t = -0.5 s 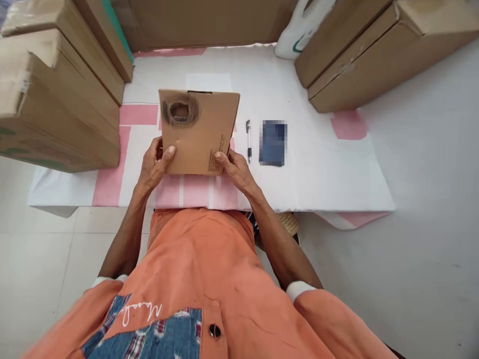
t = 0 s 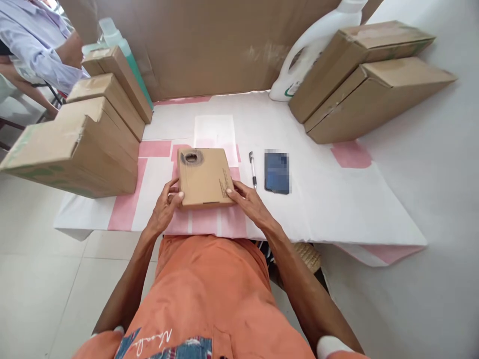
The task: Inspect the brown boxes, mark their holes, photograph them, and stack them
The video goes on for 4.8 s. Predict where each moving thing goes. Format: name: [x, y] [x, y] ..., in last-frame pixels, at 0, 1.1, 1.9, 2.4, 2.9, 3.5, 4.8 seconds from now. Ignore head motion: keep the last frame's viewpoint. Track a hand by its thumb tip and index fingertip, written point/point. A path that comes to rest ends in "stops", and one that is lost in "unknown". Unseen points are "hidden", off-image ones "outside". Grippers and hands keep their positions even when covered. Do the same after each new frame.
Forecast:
flat brown box with white label: [204, 177] [203, 218] [226, 188] [228, 192] [227, 193] [215, 188] [219, 174]
clear pen with black grip: [253, 170] [253, 170] [286, 168] [254, 181] [270, 180] [267, 122] hidden
left hand: [184, 192]/[178, 179] [186, 190]/[170, 167] [215, 184]/[190, 154] [216, 190]/[197, 154] [213, 189]/[194, 157] [202, 183]/[180, 160] [202, 179]/[194, 160]
right hand: [228, 186]/[219, 182] [207, 182]/[225, 161] [266, 152]/[259, 150] [225, 169]/[219, 168] [238, 175]/[231, 181] [252, 139]/[254, 144] [279, 186]/[282, 177]

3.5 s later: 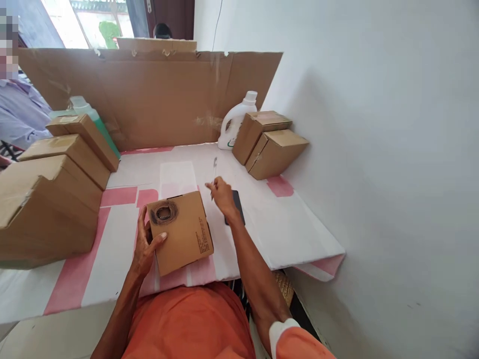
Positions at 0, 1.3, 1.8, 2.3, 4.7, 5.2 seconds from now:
flat brown box with white label: [180, 232] [162, 223] [160, 224] [159, 224] hidden hidden
clear pen with black grip: [215, 172] hidden [208, 195] stops
dark smartphone: [236, 207] [232, 219] [158, 228] [177, 221] [229, 206] [229, 206]
left hand: [166, 230]/[146, 207] [166, 225]/[159, 205] unknown
right hand: [207, 184]/[210, 187] [230, 225]/[233, 215] [184, 213]/[152, 224] [199, 210]/[173, 218] [175, 211]/[177, 207] unknown

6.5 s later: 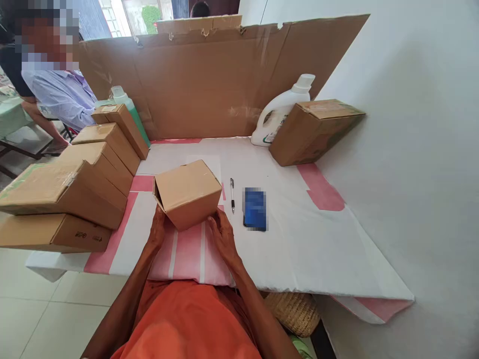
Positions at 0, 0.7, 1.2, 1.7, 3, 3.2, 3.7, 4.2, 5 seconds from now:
small plain brown taped box: [188, 194] [186, 206] [194, 207] [175, 246] [150, 296] [152, 288] [146, 262] [136, 278] [136, 277]
clear pen with black grip: [232, 195] [232, 195] [232, 195] [232, 195] [232, 195] [232, 195] [245, 188] [251, 263] [291, 248]
left hand: [160, 205]/[172, 196] [160, 217]/[165, 198] [165, 227]/[173, 205] [152, 228]/[156, 203] [173, 250]/[165, 236] [174, 239]/[173, 226] [165, 216]/[171, 208] [164, 223]/[174, 218] [165, 226]/[175, 222]
right hand: [211, 215]/[210, 205] [222, 227]/[224, 216] [212, 243]/[223, 221] [213, 246]/[212, 251] [192, 266]/[185, 252] [225, 208]/[224, 216] [235, 196]/[238, 200] [196, 248]/[195, 242] [235, 222]/[231, 232]

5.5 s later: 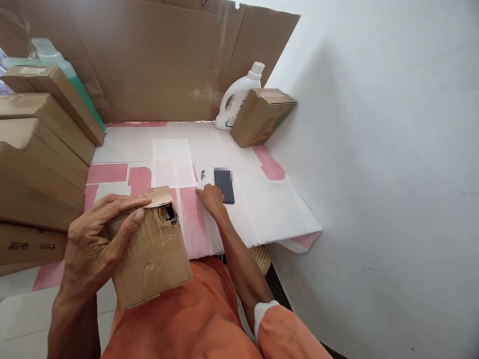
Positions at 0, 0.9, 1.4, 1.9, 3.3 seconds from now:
small plain brown taped box: [152, 249] [150, 247] [145, 259] [137, 268] [156, 204]
clear pen with black grip: [216, 198] [198, 192] stops
dark smartphone: [224, 185] [228, 207] [194, 258] [184, 260] [224, 200]

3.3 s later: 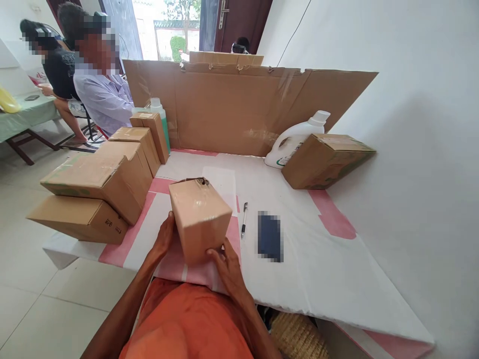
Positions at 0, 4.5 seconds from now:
small plain brown taped box: [200, 219] [168, 150]
brown box with green print: [326, 162] [221, 196]
right hand: [208, 246]/[208, 236] [232, 214]/[225, 213]

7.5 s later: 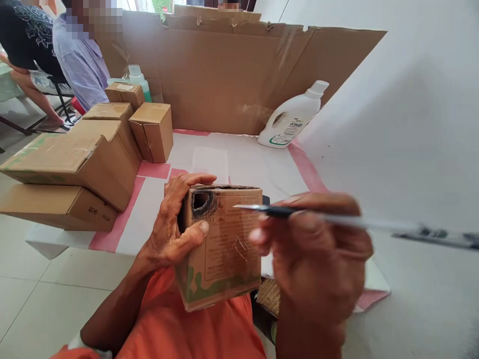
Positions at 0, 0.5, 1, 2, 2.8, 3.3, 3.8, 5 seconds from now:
brown box with green print: [221, 244] [208, 245] [205, 246] [202, 240] [217, 246] [206, 248] [196, 250] hidden
clear pen with black grip: [359, 222] [295, 243] [308, 236] [235, 199] stops
dark smartphone: [266, 201] [266, 201] [266, 201] [266, 201] [336, 210] [296, 222] [253, 236] [270, 208]
left hand: [206, 221]/[213, 184] [207, 225]/[210, 191] [200, 229]/[204, 192] [182, 215]/[182, 177] [196, 222]/[197, 184] unknown
right hand: [298, 201]/[297, 201] [221, 222]/[219, 217] [238, 213]/[236, 222] [237, 203]/[245, 203] [321, 235]/[300, 224] unknown

